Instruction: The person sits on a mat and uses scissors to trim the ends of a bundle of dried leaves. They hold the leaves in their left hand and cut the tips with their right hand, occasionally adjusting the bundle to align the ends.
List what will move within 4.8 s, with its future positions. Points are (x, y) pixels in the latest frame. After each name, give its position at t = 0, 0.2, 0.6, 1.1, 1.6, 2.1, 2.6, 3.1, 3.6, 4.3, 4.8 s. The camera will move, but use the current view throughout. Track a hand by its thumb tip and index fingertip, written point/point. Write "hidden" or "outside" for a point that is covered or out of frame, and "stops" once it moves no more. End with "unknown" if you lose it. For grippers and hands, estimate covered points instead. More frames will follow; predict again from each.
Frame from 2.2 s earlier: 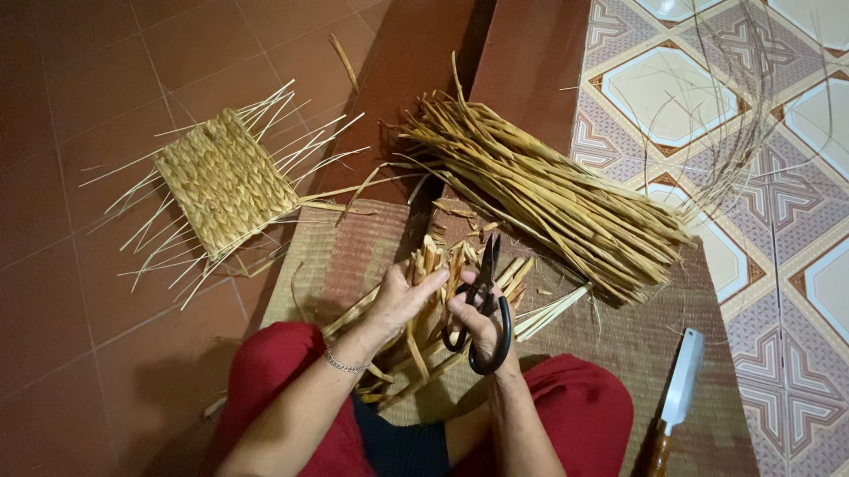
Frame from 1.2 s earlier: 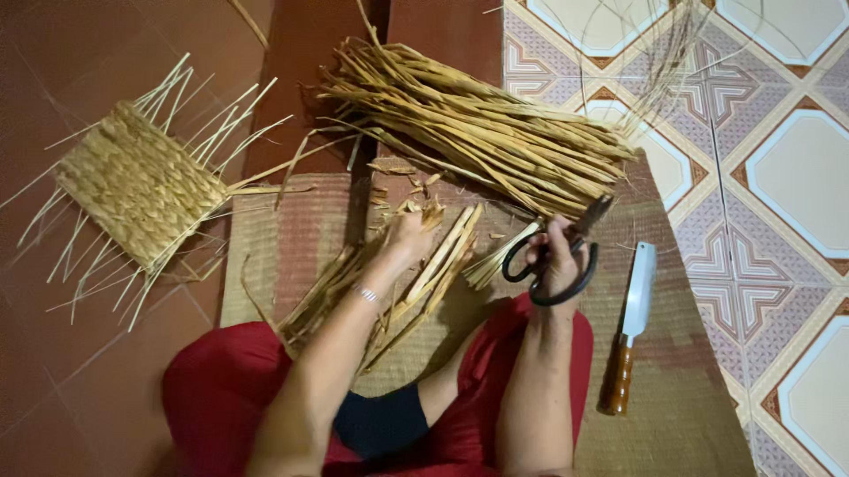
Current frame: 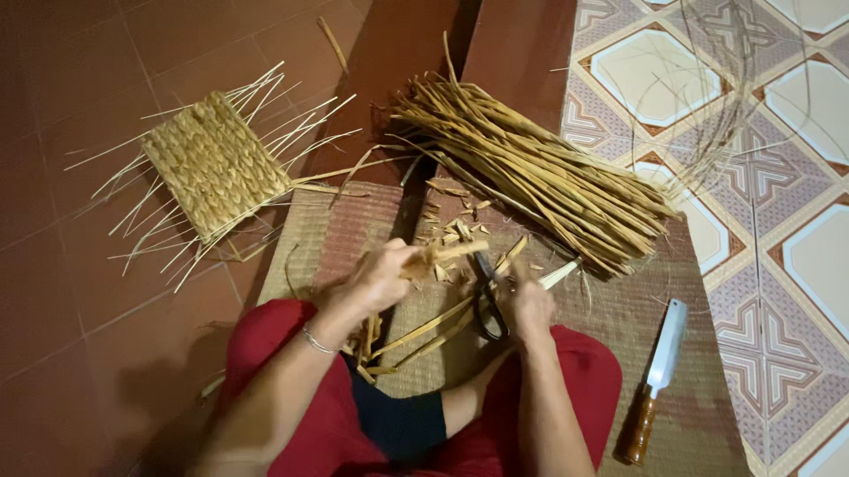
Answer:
thick handful of dried leaves: (391, 278) (390, 282) (387, 265) (388, 268) (393, 281) (401, 292) (412, 293) (397, 293) (414, 298) (370, 223) (245, 175)
left hand: (410, 277)/(423, 263) (409, 280)/(441, 266) (396, 265)/(418, 241) (406, 264)/(415, 262) (425, 265)/(414, 260) (436, 284)/(429, 280) (447, 280)/(436, 282) (429, 292)/(425, 289) (447, 292)/(446, 286) (377, 175)/(382, 183) (67, 16)/(106, 52)
right hand: (499, 276)/(508, 253) (474, 264)/(470, 238) (453, 284)/(455, 283) (459, 279)/(457, 280) (448, 279)/(443, 269) (457, 278)/(455, 273) (454, 282)/(451, 278) (486, 267)/(487, 264) (459, 278)/(461, 260) (367, 303)/(372, 284) (395, 324)/(394, 314)

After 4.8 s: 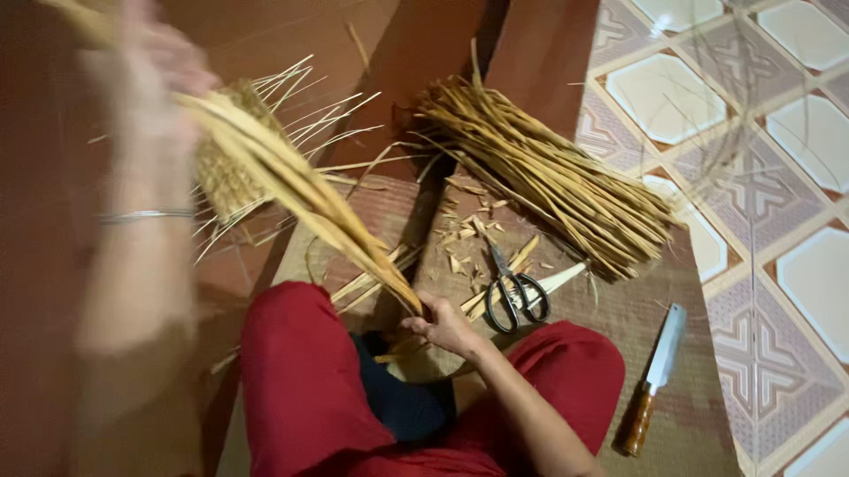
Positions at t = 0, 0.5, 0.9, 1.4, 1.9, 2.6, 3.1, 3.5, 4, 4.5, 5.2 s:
black-handled scissors: (507, 281) (507, 281) (507, 281) (507, 281) (507, 281) (507, 281) (507, 281) (507, 281) (507, 281) (522, 294) (535, 295)
thick handful of dried leaves: (272, 166) (490, 30) (547, 147) (538, 147) hidden hidden hidden hidden hidden hidden hidden
few long dried leaf strips: (365, 282) (365, 282) (365, 282) (365, 282) (365, 282) (374, 243) (410, 236) (452, 278) (445, 278) (451, 283) (441, 277)
left hand: outside/(154, 35) (555, 20)/(529, 12) (614, 223)/(633, 199) (602, 223)/(611, 160) (364, 241)/(359, 237) (378, 253)/(372, 246) (415, 246)/(417, 256) (438, 296)/(432, 304) (445, 269)/(463, 271) (456, 282)/(453, 275) (452, 253)/(453, 258)
right hand: (408, 322)/(406, 312) (437, 312)/(440, 295) (441, 303)/(442, 287) (451, 291)/(450, 277) (469, 290)/(477, 288) (472, 286)/(478, 284) (461, 273)/(457, 243) (482, 261)/(475, 246) (495, 278)/(493, 276) (480, 300)/(498, 292) (527, 295)/(548, 283)

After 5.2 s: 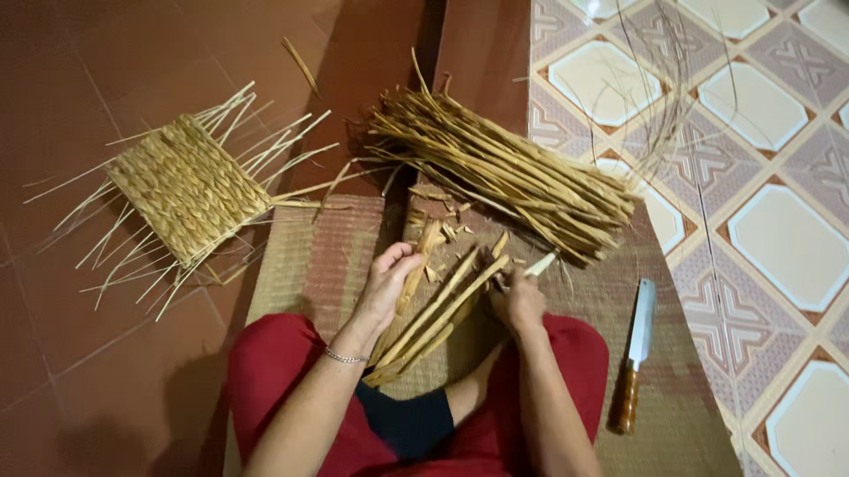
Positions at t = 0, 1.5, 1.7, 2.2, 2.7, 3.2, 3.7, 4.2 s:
black-handled scissors: (504, 289) (449, 310) (448, 312) (452, 311) (473, 297) (466, 294) stops
few long dried leaf strips: (411, 278) (415, 301) (413, 302) (414, 307) (423, 306) (413, 268) (419, 278) (419, 255)
left hand: (420, 256)/(422, 261) (422, 253)/(426, 264) (423, 253)/(428, 258) (429, 261)/(433, 270) (432, 270)/(437, 272) (421, 248)/(433, 246) (443, 277)/(453, 227) (396, 243)/(406, 239)
right hand: (496, 290)/(515, 276) (434, 313)/(447, 272) (432, 315)/(447, 272) (439, 315)/(450, 277) (463, 296)/(468, 269) (463, 310)/(475, 280) (483, 272)/(473, 253) (474, 297)/(479, 306)

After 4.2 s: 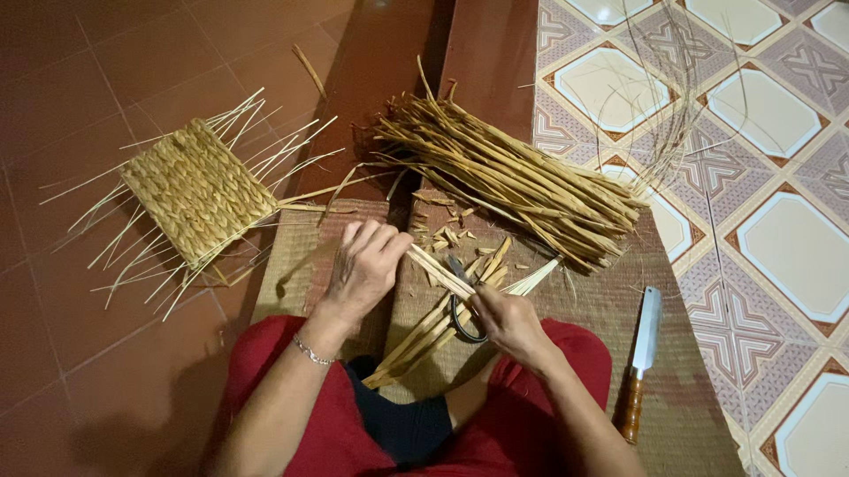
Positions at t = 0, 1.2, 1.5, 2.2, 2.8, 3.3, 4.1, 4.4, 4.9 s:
black-handled scissors: (466, 299) (466, 299) (466, 299) (458, 291) (453, 281) (524, 247) (507, 226) (502, 232) (476, 263)
few long dried leaf strips: (418, 256) (436, 260) (498, 144) hidden hidden hidden hidden hidden hidden
small bunch of dried leaves: (431, 325) (431, 325) (431, 325) (448, 297) (436, 304) (438, 255) (461, 246) (451, 253) (424, 261)
left hand: (396, 244)/(405, 240) (350, 260)/(353, 259) (395, 122)/(401, 98) (443, 355)/(422, 304) (430, 327)/(419, 313) (436, 278)/(435, 282) (458, 270)/(459, 266) (450, 255)/(455, 260) (432, 248)/(435, 235)
right hand: (475, 298)/(480, 307) (544, 276)/(547, 267) (594, 206)/(599, 206) (480, 309)/(488, 293) (463, 302)/(475, 280) (528, 245)/(514, 230) (475, 233)/(491, 212) (470, 237)/(484, 216) (471, 268)/(483, 243)

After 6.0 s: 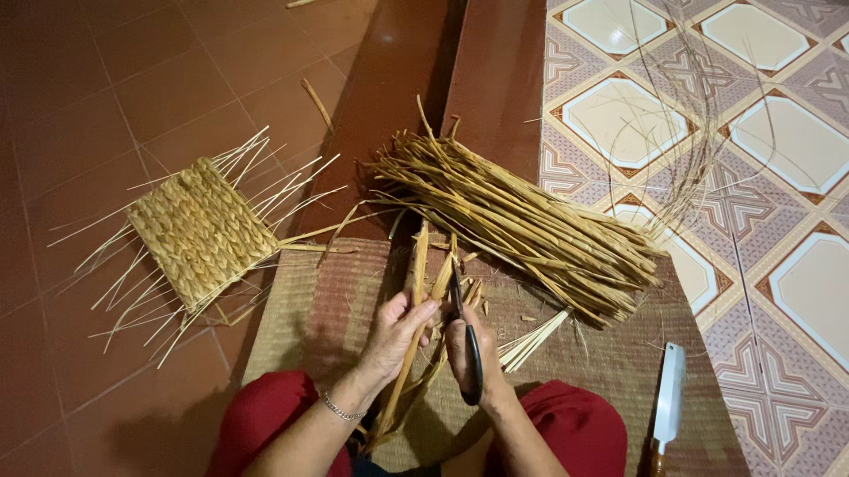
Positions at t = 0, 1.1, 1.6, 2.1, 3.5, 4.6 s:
black-handled scissors: (463, 329) (477, 325) (476, 324) (473, 326) (478, 323) (530, 303)
small bunch of dried leaves: (414, 325) (419, 320) (418, 318) (418, 319) (418, 334) (421, 299)
left hand: (434, 304)/(433, 302) (429, 302)/(436, 294) (434, 303)/(430, 301) (433, 304)/(433, 302) (433, 316)/(429, 318) (446, 271)/(440, 274)
right hand: (458, 320)/(444, 310) (476, 315)/(461, 286) (471, 314)/(460, 287) (468, 315)/(456, 297) (473, 310)/(459, 309) (544, 277)/(513, 280)

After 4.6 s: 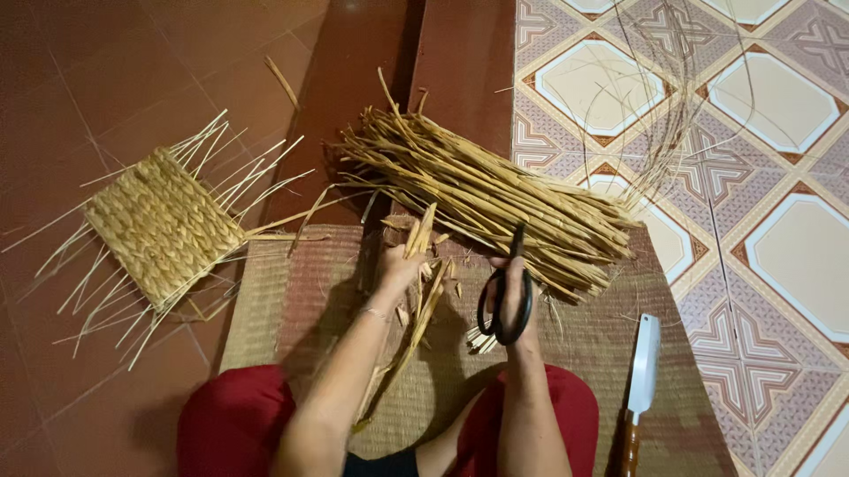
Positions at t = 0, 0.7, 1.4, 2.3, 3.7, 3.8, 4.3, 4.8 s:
black-handled scissors: (508, 288) (475, 299) (560, 286) (461, 304) (450, 308) (453, 307) (445, 316) (426, 342)
small bunch of dried leaves: (402, 285) (408, 310) (403, 318) (397, 300) (382, 312) (382, 313) (303, 279) (157, 199)
left hand: (426, 256)/(420, 259) (431, 288)/(427, 287) (423, 298)/(418, 287) (416, 281)/(415, 272) (404, 297)/(408, 295) (405, 299)/(408, 292) (309, 244)/(317, 247) (175, 158)/(194, 165)
right hand: (521, 261)/(492, 264) (471, 280)/(457, 267) (596, 268)/(548, 257) (453, 289)/(445, 282) (440, 292)/(438, 281) (442, 292)/(439, 282) (436, 312)/(444, 302) (429, 348)/(439, 334)

